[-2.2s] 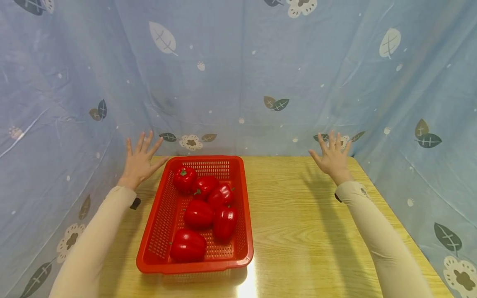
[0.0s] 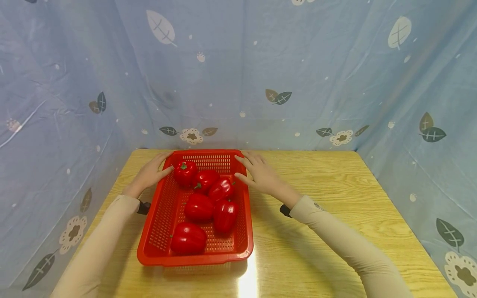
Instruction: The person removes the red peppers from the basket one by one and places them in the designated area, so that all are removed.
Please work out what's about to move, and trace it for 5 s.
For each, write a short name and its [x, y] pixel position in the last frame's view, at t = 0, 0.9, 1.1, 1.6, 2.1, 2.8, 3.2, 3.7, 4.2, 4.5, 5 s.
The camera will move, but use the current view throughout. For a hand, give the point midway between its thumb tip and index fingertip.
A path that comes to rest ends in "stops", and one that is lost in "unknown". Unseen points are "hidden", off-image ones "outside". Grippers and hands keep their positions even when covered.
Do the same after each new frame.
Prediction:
red bell pepper: [225, 216] [225, 216] [225, 216] [225, 216] [224, 216] [224, 216] [224, 214] [228, 198] [239, 180] [246, 172] [260, 169]
right hand: [236, 166] [220, 194] [219, 201] [218, 214] [221, 216] [221, 215] [221, 210] [225, 194] [238, 176] [249, 168] [264, 164]

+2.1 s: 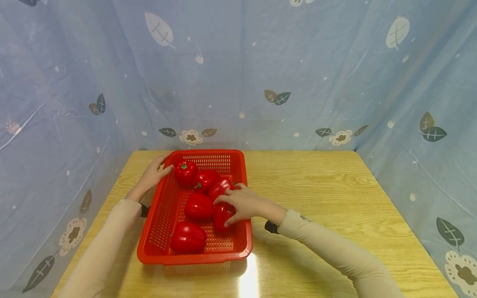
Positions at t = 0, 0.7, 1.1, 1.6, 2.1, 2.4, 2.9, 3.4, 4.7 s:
red bell pepper: [224, 217] [223, 217] [224, 214] [227, 198] [237, 181] [245, 173] [260, 170] [267, 170] [289, 174]
right hand: [220, 217] [220, 216] [220, 210] [225, 195] [237, 177] [248, 169] [263, 165] [273, 166] [292, 170]

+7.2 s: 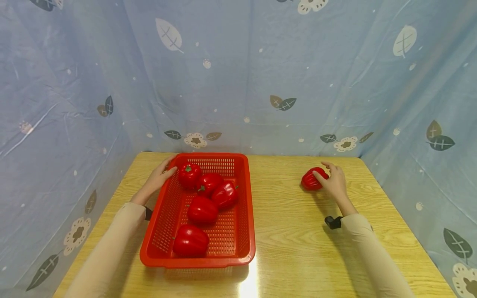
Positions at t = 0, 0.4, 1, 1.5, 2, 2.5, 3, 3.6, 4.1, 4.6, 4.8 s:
right hand: [321, 167] [313, 162] [295, 159] [280, 159] [265, 161] [247, 166] [231, 176] [221, 189] [222, 195] stops

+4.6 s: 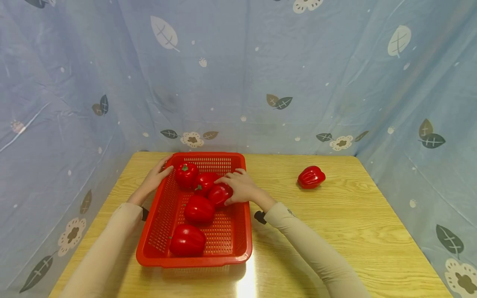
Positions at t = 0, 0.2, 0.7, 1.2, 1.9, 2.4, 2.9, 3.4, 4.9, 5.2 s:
red bell pepper: [221, 194] [220, 193] [219, 193] [219, 194] [220, 185] [231, 169] [247, 163] [261, 164] [279, 177] [279, 176]
right hand: [220, 195] [219, 194] [218, 192] [220, 193] [220, 184] [234, 168] [251, 161] [267, 162] [283, 173] [282, 172]

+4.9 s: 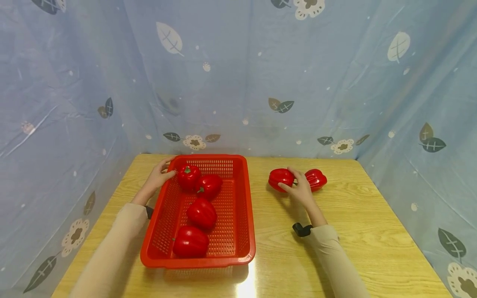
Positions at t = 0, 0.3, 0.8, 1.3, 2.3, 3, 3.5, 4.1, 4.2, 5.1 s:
right hand: [285, 176] [284, 175] [286, 176] [288, 175] [277, 165] [255, 164] [238, 168] [225, 172] [224, 172] [214, 177]

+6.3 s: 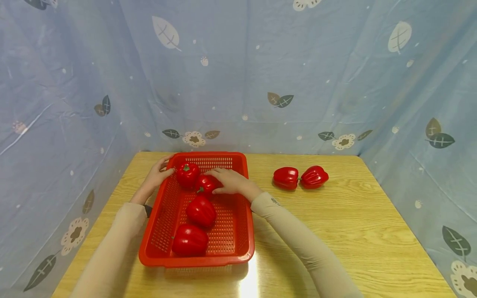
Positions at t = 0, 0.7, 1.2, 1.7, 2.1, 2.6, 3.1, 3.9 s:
red bell pepper: [209, 185] [211, 182] [211, 176] [212, 171] [218, 168] [227, 167] [237, 167] [258, 169]
right hand: [209, 185] [210, 182] [209, 174] [214, 168] [220, 165] [231, 164] [241, 165] [264, 169]

